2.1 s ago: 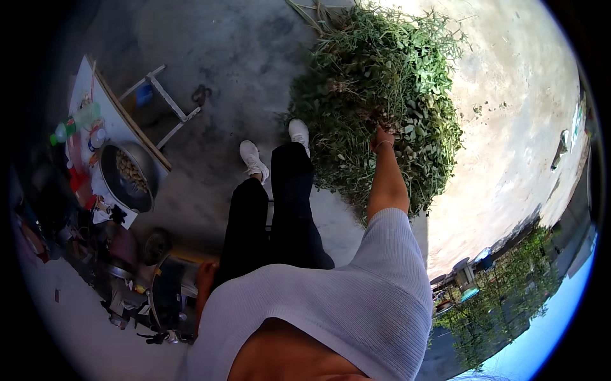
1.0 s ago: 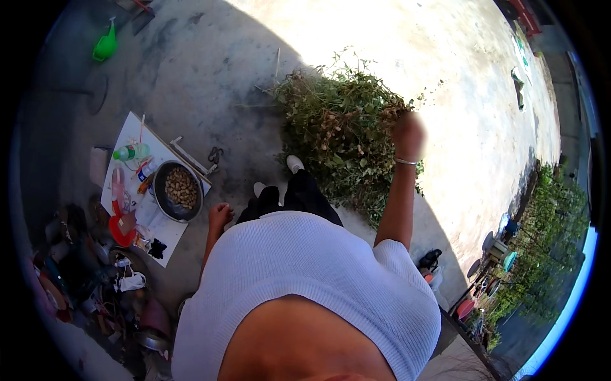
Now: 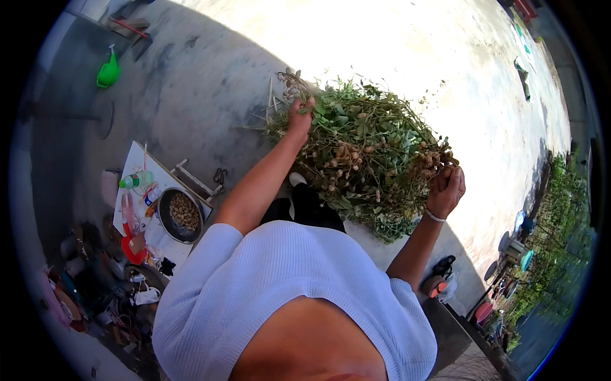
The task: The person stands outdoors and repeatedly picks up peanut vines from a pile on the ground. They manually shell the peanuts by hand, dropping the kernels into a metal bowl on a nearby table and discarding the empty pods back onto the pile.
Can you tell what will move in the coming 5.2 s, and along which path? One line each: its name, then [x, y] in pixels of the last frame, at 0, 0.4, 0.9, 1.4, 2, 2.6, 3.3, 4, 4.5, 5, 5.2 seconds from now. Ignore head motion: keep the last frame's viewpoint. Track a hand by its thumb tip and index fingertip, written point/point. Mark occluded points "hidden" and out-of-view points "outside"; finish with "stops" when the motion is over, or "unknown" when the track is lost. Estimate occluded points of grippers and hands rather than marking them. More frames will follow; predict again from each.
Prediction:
leafy peanut plant with root: [310, 110] [321, 106] [206, 91] [231, 156] [240, 214] [242, 210] [240, 216] [236, 222] [240, 225] [243, 232] [237, 234]
tangled bunch of peanut vines: [382, 152] [363, 168] [369, 170] [348, 161] hidden hidden hidden hidden hidden hidden hidden
left hand: [314, 99]/[308, 97] [325, 95]/[326, 98] [78, 90]/[126, 89] [176, 122]/[204, 133] [211, 197]/[240, 182] [235, 196]/[224, 168] [217, 208]/[219, 183] [225, 210]/[224, 191] [231, 228]/[229, 204] [235, 223]/[241, 212] [223, 227]/[234, 216]
right hand: [459, 168]/[449, 177] [397, 170]/[391, 173] [420, 189]/[411, 193] [373, 148]/[390, 145] [241, 167]/[226, 155] [237, 184]/[244, 178] [271, 175]/[257, 174] [241, 190]/[225, 183] [263, 128]/[264, 104] [241, 185]/[252, 201] [262, 141]/[255, 166]

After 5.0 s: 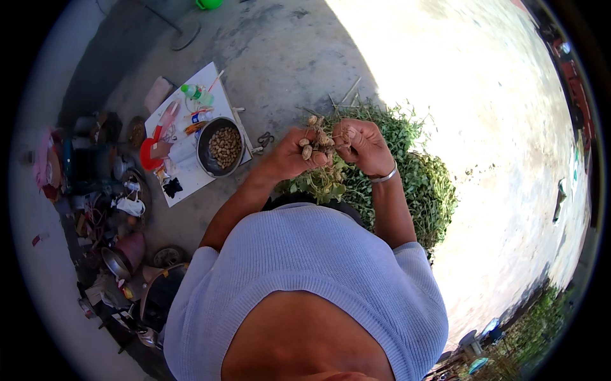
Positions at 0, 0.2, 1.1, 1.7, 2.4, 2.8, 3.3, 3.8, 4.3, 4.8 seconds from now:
leafy peanut plant with root: [317, 170] [316, 166] [319, 163] [314, 164] [308, 162] [310, 161] [314, 161] [322, 156] [323, 162] [327, 155]
handful of peanut pods: hidden hidden hidden hidden hidden hidden hidden [367, 140] [364, 140] [379, 135]
left hand: [320, 156]/[324, 153] [315, 150]/[318, 151] [320, 138]/[328, 143] [335, 135]/[335, 125] [336, 135]/[336, 118] [337, 134]/[335, 124] [342, 134]/[339, 130] [331, 121]/[336, 126] [340, 135]/[341, 131] [317, 109]/[328, 114]
right hand: [346, 128]/[341, 148] [378, 106]/[362, 122] [367, 117]/[353, 122] [336, 135]/[343, 129] [330, 138]/[336, 125] [334, 132]/[338, 128] [363, 128]/[360, 130] [357, 136]/[355, 130] [344, 136]/[348, 129] [359, 126]/[365, 124]

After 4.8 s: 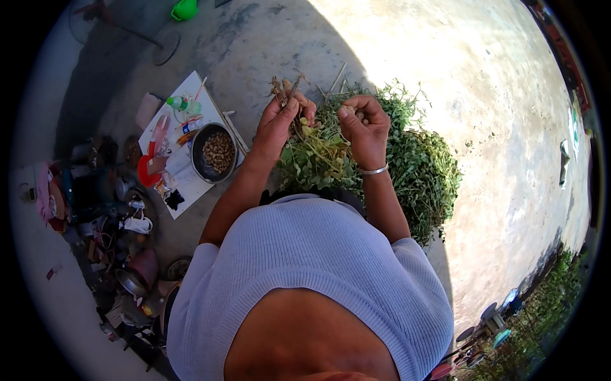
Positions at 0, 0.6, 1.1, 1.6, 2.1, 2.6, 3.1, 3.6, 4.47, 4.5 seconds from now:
leafy peanut plant with root: [310, 145] [311, 151] [319, 144] [317, 145] [313, 145] [307, 142] [307, 137] [310, 120] [301, 131] [301, 131]
handful of peanut pods: [362, 116] [355, 108] [350, 101] [335, 101] hidden hidden hidden hidden hidden hidden
left hand: [293, 100]/[306, 103] [308, 110]/[313, 119] [290, 88]/[300, 106] [310, 95]/[310, 101] [271, 103]/[276, 117] [297, 99]/[296, 109] [267, 77]/[274, 89] [265, 68]/[276, 79] [271, 83]/[279, 96] [271, 83]/[279, 95]
right hand: [340, 110]/[345, 107] [317, 111]/[323, 112] [328, 94]/[334, 94] [314, 96]/[317, 97] [343, 110]/[336, 113] [326, 119]/[331, 120] [363, 137]/[371, 150] [368, 121]/[365, 116] [329, 129]/[329, 124] [328, 132]/[328, 127]

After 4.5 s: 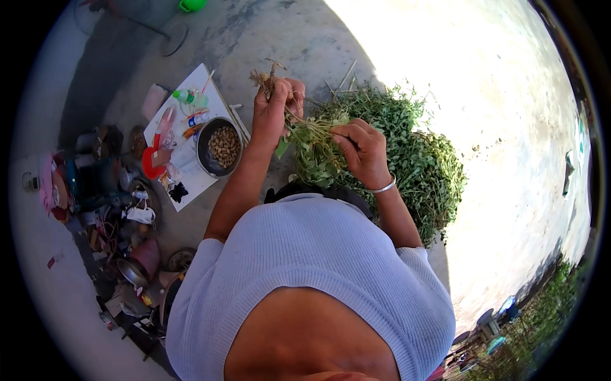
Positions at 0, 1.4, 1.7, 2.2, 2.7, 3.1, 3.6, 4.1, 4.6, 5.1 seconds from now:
leafy peanut plant with root: [309, 135] [315, 142] [314, 143] [328, 152] [322, 149] [322, 103] [371, 30] [385, 10] stops
handful of peanut pods: hidden [373, 137] [395, 124] [392, 143] [386, 130] [347, 139] [315, 147] [294, 152] hidden hidden
left hand: [280, 84]/[288, 96] [353, 158]/[351, 161] [354, 151]/[354, 154] [348, 139]/[351, 146] [340, 113]/[346, 123] [298, 51]/[307, 54] [341, 32]/[333, 35] [246, 214]/[249, 216] [231, 222]/[234, 224] [238, 202]/[240, 204]
right hand: [337, 137]/[337, 132] [351, 138]/[348, 132] [389, 128]/[390, 120] [371, 142]/[372, 132] [368, 122]/[371, 120] [394, 144]/[392, 159] [406, 150]/[402, 156] [286, 144]/[287, 149] [290, 155]/[294, 154] [344, 199]/[342, 204]

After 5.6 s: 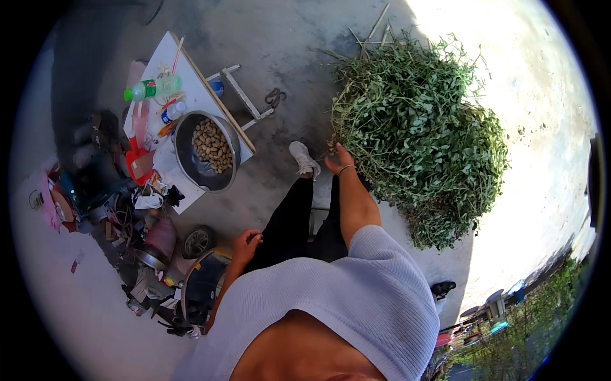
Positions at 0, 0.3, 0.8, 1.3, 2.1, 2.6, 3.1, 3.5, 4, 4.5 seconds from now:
large bunch of peanut vines with pods: [372, 119] [389, 106] [490, 150] [518, 132] [550, 61] [561, 93] [566, 109] [565, 104] [584, 135] [573, 114]
left hand: [258, 236]/[259, 233] [271, 227]/[271, 224] [427, 145]/[452, 112] [544, 123]/[555, 115] unknown
right hand: [337, 144]/[338, 148] [377, 128]/[379, 132] [507, 199]/[510, 206] [567, 177]/[562, 170] [513, 159]/[511, 164] [483, 246]/[484, 248] [475, 253]/[478, 255] [465, 229]/[469, 231] [573, 208]/[574, 212] [561, 179]/[563, 176]

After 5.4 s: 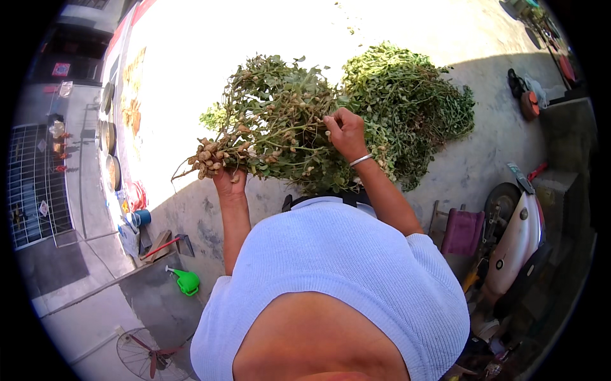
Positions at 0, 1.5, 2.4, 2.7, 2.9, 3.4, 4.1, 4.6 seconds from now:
large bunch of peanut vines with pods: [282, 126] [291, 136] [291, 142] [300, 144] stops
left hand: [213, 157]/[218, 144] [226, 165]/[233, 151] [238, 169]/[243, 151] [247, 177]/[253, 165] [246, 176]/[253, 167] [240, 165]/[249, 155] [239, 164]/[248, 155] [241, 169]/[249, 160]
right hand: [329, 117]/[333, 124] [340, 110]/[345, 114] [314, 135]/[313, 127] [315, 109]/[321, 101] [313, 104]/[315, 100] [321, 96]/[321, 99] [324, 103]/[322, 99] [315, 107]/[316, 105]

